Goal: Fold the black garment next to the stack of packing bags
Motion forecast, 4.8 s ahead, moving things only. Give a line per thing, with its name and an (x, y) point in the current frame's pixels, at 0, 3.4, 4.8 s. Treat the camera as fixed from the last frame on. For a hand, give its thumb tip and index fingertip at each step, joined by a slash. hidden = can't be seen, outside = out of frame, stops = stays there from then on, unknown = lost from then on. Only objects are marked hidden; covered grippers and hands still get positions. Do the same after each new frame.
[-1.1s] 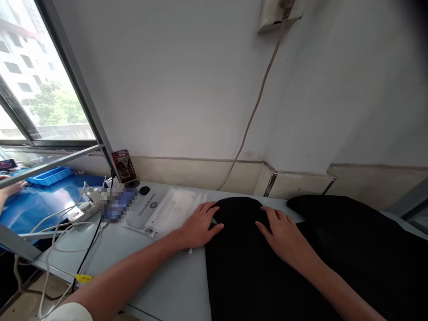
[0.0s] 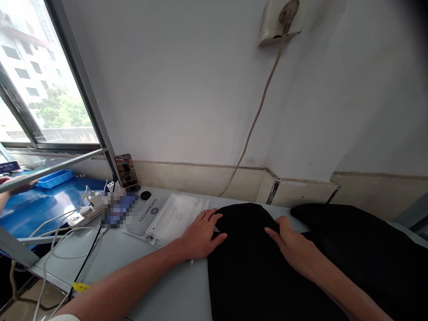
black fabric garment: (254, 266) (356, 270) (346, 262)
left hand: (227, 234)/(225, 215) (219, 227)/(221, 208) (172, 206)/(158, 196)
right hand: (269, 223)/(271, 228) (330, 215)/(334, 219) (244, 227)/(246, 228)

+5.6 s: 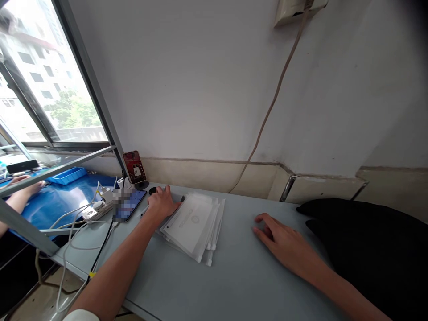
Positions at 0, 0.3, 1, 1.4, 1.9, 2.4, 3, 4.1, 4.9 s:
frosted ROCKBROS zip bag: (165, 210) (164, 211) (165, 210) (160, 197) (202, 209) (251, 244) (267, 269) (239, 254) (242, 263)
left hand: (181, 202)/(166, 190) (181, 202)/(167, 190) (179, 200)/(167, 189) (170, 183)/(164, 172) (209, 186)/(198, 180) (234, 214)/(218, 198) (247, 233)/(238, 220) (223, 199)/(212, 212) (230, 210)/(225, 222)
right hand: (256, 227)/(256, 227) (256, 228)/(256, 227) (256, 227)/(256, 227) (256, 228)/(256, 227) (252, 224)/(252, 228) (258, 217)/(251, 214) (259, 213)/(258, 223) (250, 227)/(257, 243) (250, 241)/(238, 240)

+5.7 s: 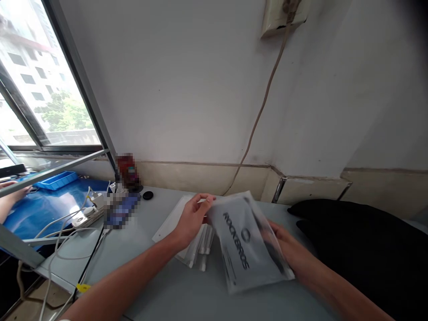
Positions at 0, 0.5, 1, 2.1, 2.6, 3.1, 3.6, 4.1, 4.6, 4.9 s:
frosted ROCKBROS zip bag: (246, 242) (241, 227) (186, 210) (177, 218) (172, 216) stops
black fabric garment: (250, 240) (246, 228) (275, 214) (252, 231) (240, 234) (235, 269) (252, 267) (251, 253) (255, 272) (253, 269)
left hand: (216, 198)/(218, 205) (224, 209)/(225, 214) (179, 191)/(178, 189) (204, 222)/(200, 202) (218, 231)/(224, 221) (213, 209)/(212, 203) (215, 230)/(224, 233) (220, 241)/(224, 228) (239, 264)/(235, 261) (241, 268)/(245, 253)
right hand: (249, 228)/(238, 224) (250, 220)/(240, 217) (278, 206)/(276, 204) (256, 224)/(252, 212) (241, 240)/(232, 234) (255, 218)/(255, 225) (240, 236)/(237, 233) (256, 236)/(251, 239) (265, 219)/(276, 239) (270, 229)/(262, 229)

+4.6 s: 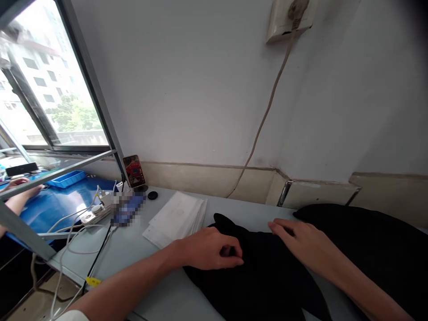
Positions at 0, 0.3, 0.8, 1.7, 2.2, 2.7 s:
black fabric garment: (257, 275) (256, 271) (247, 275) (246, 270) stops
left hand: (242, 266)/(238, 263) (244, 269)/(248, 255) (244, 255)/(240, 238) (247, 260)/(237, 223) (241, 247)/(231, 223) (239, 248)/(226, 217)
right hand: (269, 222)/(280, 242) (274, 233)/(266, 232) (252, 234)/(261, 246) (248, 241)/(248, 221) (245, 245)/(245, 226) (244, 249)/(247, 223)

